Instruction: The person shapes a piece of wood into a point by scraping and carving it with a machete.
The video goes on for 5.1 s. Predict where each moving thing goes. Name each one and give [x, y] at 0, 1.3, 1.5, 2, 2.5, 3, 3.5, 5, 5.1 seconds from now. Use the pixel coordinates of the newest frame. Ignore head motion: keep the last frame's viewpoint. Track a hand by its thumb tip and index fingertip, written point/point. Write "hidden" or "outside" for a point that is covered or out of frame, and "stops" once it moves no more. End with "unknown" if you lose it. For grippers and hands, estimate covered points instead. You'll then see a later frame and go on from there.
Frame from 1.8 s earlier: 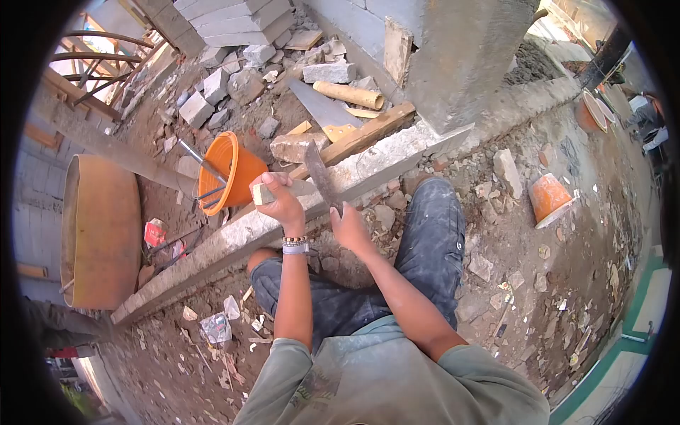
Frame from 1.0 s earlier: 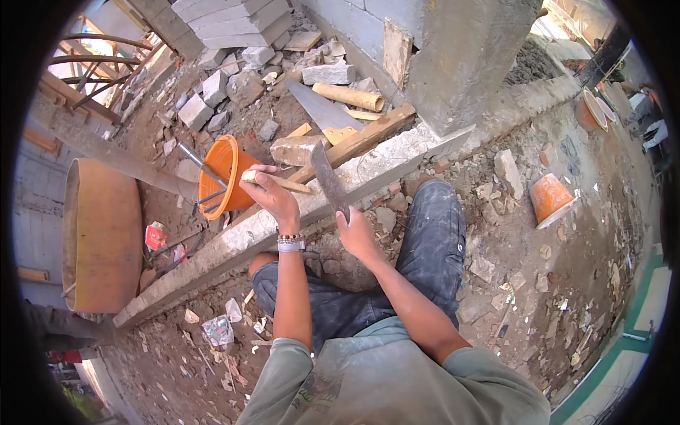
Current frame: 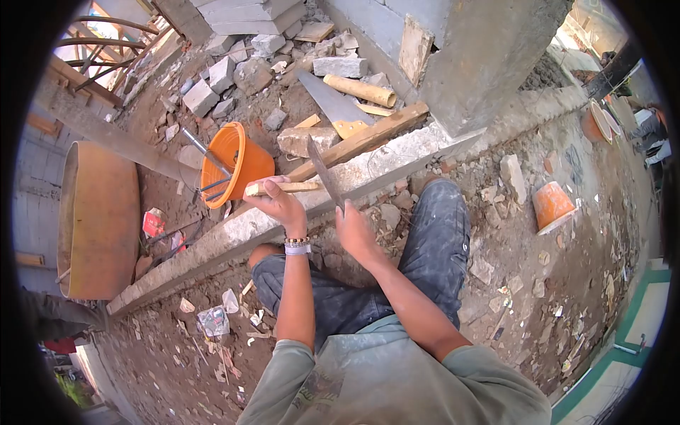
machete with wide dark blade: [327, 181] [331, 171] [326, 175] [327, 184] [325, 185] [325, 183] [327, 183] [337, 188] [340, 188]
pointed wooden stake: [285, 187] [288, 187] [288, 188] [287, 188] [287, 188] [291, 188] [290, 189] [279, 199] [274, 203]
left hand: [264, 182]/[261, 182] [268, 179]/[264, 179] [269, 182]/[268, 182] [269, 181]/[266, 182] [267, 182]/[263, 180] [274, 182]/[269, 180] [272, 182]/[268, 182] [235, 195]/[241, 194] [220, 202]/[234, 203]
right hand: [340, 209]/[345, 209] [342, 200]/[347, 201] [341, 205]/[347, 207] [340, 206]/[346, 211] [339, 211]/[345, 214] [340, 207]/[346, 207] [340, 209]/[346, 214] [345, 213]/[348, 219] [348, 214]/[348, 226]

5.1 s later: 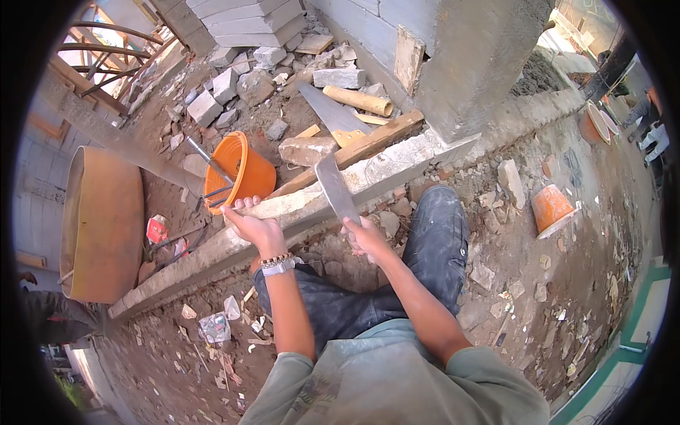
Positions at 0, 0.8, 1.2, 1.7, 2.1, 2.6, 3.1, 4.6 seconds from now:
machete with wide dark blade: [338, 194] [385, 183] [380, 179] [363, 185] [366, 226] [367, 221] [353, 199] [384, 217]
pointed wooden stake: [274, 207] [323, 237] [326, 236] [282, 240] [270, 228] [269, 201] stops
left hand: [222, 206]/[236, 207] [262, 220]/[273, 216] [266, 222]/[279, 217] [223, 261]/[241, 225] [222, 236]/[245, 215] [263, 179]/[266, 189] [254, 168]/[272, 168] [260, 211]/[273, 188]
right hand: [346, 218]/[346, 231] [381, 199]/[372, 208] [376, 202]/[368, 210] [370, 214]/[366, 224] [369, 247]/[363, 271] [365, 247]/[358, 262] [355, 230]/[350, 240] [371, 244]/[366, 249]

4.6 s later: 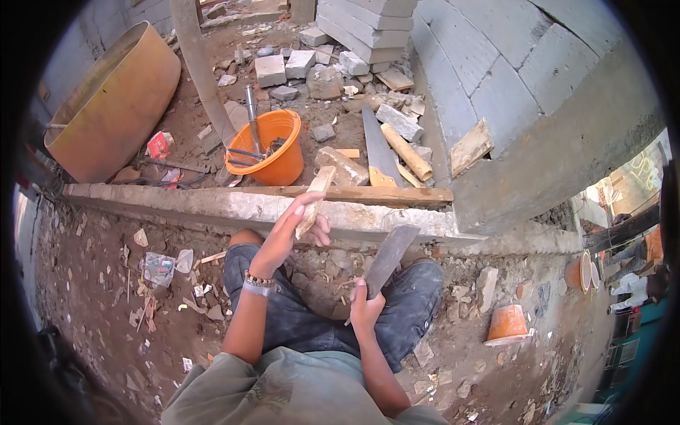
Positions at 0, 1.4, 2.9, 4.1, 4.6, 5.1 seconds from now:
machete with wide dark blade: [384, 266] [364, 257] [384, 202] [408, 208] [399, 205] [418, 209]
pointed wooden stake: [314, 199] [327, 197] [323, 189] [337, 209] stops
left hand: [302, 205]/[317, 189] [335, 173]/[332, 190] [335, 180]/[334, 194] [332, 174]/[333, 189] stops
right hand: [362, 282]/[354, 283] [353, 280]/[344, 282] [364, 232]/[347, 236] [358, 229]/[347, 230] [359, 229]/[346, 235] [374, 232]/[362, 231]

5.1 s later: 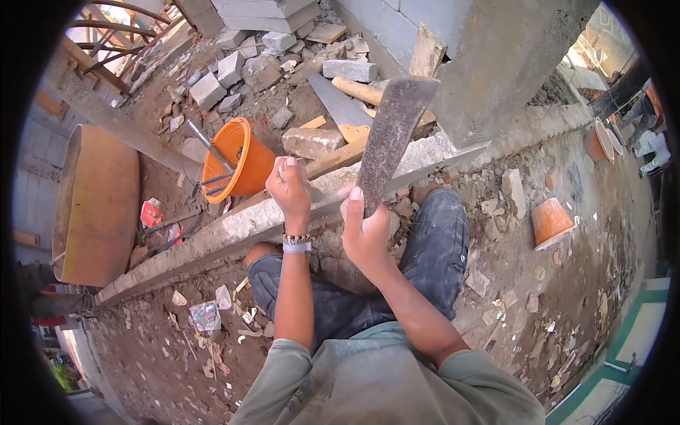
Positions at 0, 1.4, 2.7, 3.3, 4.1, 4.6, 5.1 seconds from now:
machete with wide dark blade: [387, 151] [324, 186] [333, 170] [324, 183] [376, 164] [327, 193] [325, 196]
pointed wooden stake: [311, 192] [300, 175] [304, 189] [305, 187] [305, 193] stops
left hand: [289, 158]/[299, 172] [303, 154]/[310, 170] [282, 163]/[294, 173] [286, 161]/[297, 174] [279, 164]/[288, 188] [287, 167]/[296, 189] [281, 170]/[292, 190]
right hand: [349, 198]/[340, 202] [327, 219]/[331, 224] [323, 206]/[319, 223] [329, 213]/[322, 224] [372, 196]/[346, 209] [335, 223]/[327, 236] [327, 233]/[326, 242]

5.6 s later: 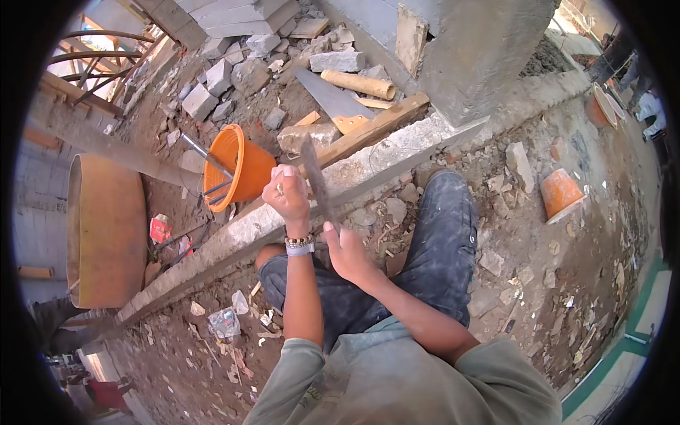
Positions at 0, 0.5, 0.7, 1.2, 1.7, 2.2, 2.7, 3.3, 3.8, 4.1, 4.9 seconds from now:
machete with wide dark blade: [317, 186] [409, 169] [311, 194] [312, 191] [409, 163] [418, 147] [342, 151] [335, 159] [314, 187] [364, 166] [312, 186]
pointed wooden stake: [283, 190] [302, 192] [292, 195] [300, 193] [304, 193] [300, 194] [304, 191] [297, 194] [286, 198] [290, 197] [296, 195]
left hand: [284, 169]/[295, 183] [275, 167]/[287, 188] [258, 172]/[278, 186] [272, 170]/[289, 185] [276, 169]/[290, 187] [269, 171]/[287, 186] [275, 169]/[290, 186] [262, 174]/[281, 191] [247, 182]/[265, 199] [257, 180]/[273, 200] [268, 172]/[285, 189]
right hand: [332, 224]/[328, 228] [364, 205]/[344, 215] [323, 228]/[325, 241] [327, 227]/[329, 236] [358, 206]/[340, 219] [374, 195]/[344, 213] [342, 203]/[331, 230] [337, 207]/[329, 238] [319, 226]/[327, 253] [329, 215]/[329, 240] [324, 228]/[332, 251]

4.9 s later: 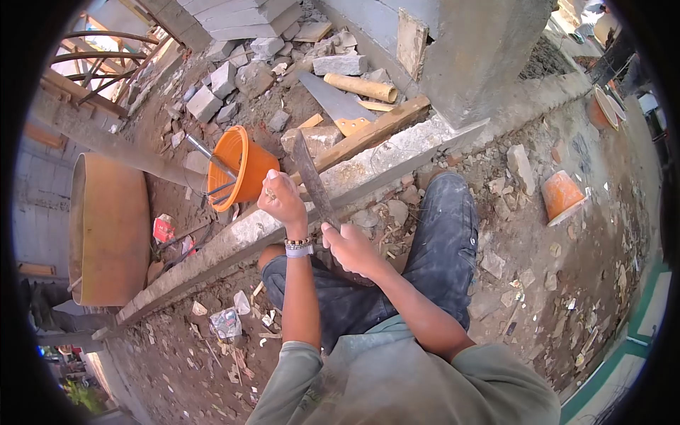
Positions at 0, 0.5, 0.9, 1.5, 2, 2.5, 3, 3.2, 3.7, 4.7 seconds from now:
machete with wide dark blade: [314, 186] [322, 187] [338, 172] [324, 193] [321, 187] [359, 166] [401, 153] [314, 200] [322, 179] [324, 205]
right hand: [325, 227]/[334, 250] [331, 221]/[338, 246] [333, 212]/[333, 236] [330, 223]/[333, 246] [327, 223]/[332, 241] [335, 211]/[334, 233] [342, 206]/[338, 231] [324, 233]/[336, 246] [327, 220]/[336, 238] [345, 219]/[335, 261]

